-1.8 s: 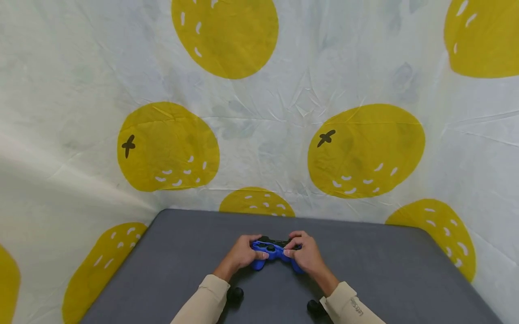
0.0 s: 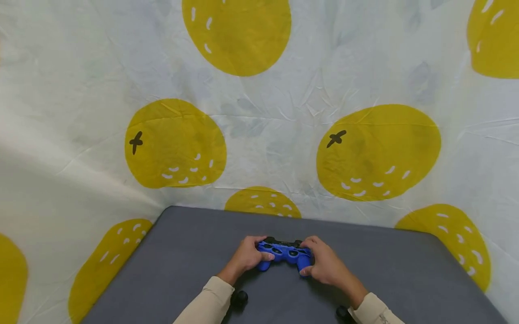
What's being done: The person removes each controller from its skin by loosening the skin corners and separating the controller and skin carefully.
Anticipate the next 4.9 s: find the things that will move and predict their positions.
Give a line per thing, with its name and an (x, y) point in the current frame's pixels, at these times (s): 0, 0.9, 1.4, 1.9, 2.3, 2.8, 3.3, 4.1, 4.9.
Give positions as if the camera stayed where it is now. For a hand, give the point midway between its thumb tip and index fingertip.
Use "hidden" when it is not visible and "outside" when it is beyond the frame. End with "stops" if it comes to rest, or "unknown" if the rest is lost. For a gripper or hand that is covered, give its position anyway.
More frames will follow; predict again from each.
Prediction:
left hand: (276, 247) (274, 253) (275, 256) (277, 251) (277, 256) (278, 257) (277, 259) stops
right hand: (305, 259) (308, 266) (310, 266) (316, 264) (315, 269) (313, 265) (314, 266) stops

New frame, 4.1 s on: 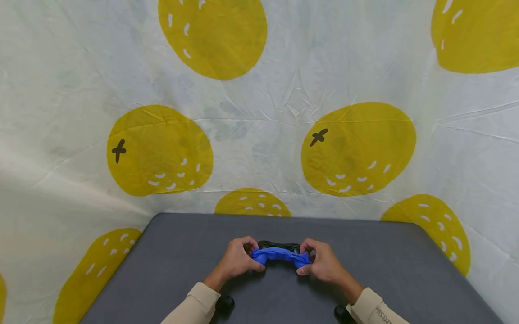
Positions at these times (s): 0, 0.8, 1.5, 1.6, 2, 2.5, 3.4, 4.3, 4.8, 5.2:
blue silicone controller skin: (281, 255) (280, 256) (280, 258) (280, 258) (280, 256) (280, 257) (280, 259) (281, 261) (279, 262) (278, 266)
black game controller: (279, 246) (277, 251) (279, 250) (279, 249) (279, 249) (279, 248) (279, 250) (280, 253) (278, 255) (278, 258)

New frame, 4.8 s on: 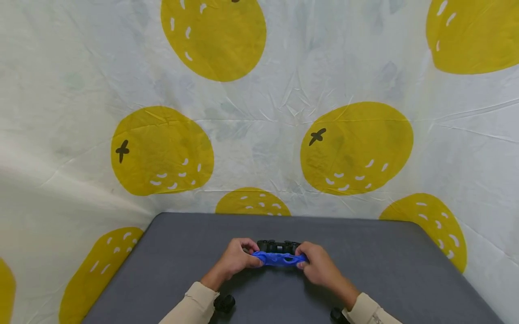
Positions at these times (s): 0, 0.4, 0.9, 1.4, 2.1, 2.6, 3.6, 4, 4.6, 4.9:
blue silicone controller skin: (279, 259) (278, 262) (277, 265) (280, 258) (279, 261) (283, 273) (281, 270) (286, 264) (294, 262) (292, 258)
left hand: (265, 261) (265, 263) (263, 266) (274, 258) (278, 250) (280, 252) (275, 239) (277, 242) (281, 244) (277, 252)
right hand: (303, 263) (303, 265) (298, 268) (294, 257) (298, 251) (301, 253) (303, 253) (308, 252) (311, 242) (309, 242)

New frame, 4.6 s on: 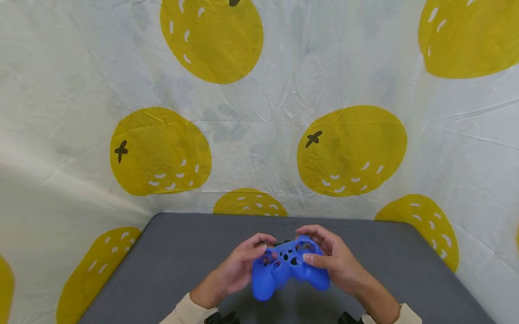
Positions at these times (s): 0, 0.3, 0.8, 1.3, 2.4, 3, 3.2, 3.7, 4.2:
blue silicone controller skin: (289, 264) (287, 260) (283, 255) (287, 252) (307, 249) (317, 247) (321, 248) (325, 248) (330, 248)
left hand: (276, 246) (273, 254) (267, 244) (270, 240) (289, 238) (300, 238) (303, 238) (308, 238) (313, 239)
right hand: (305, 244) (304, 244) (306, 249) (310, 243) (329, 241) (339, 240) (342, 241) (347, 241) (351, 241)

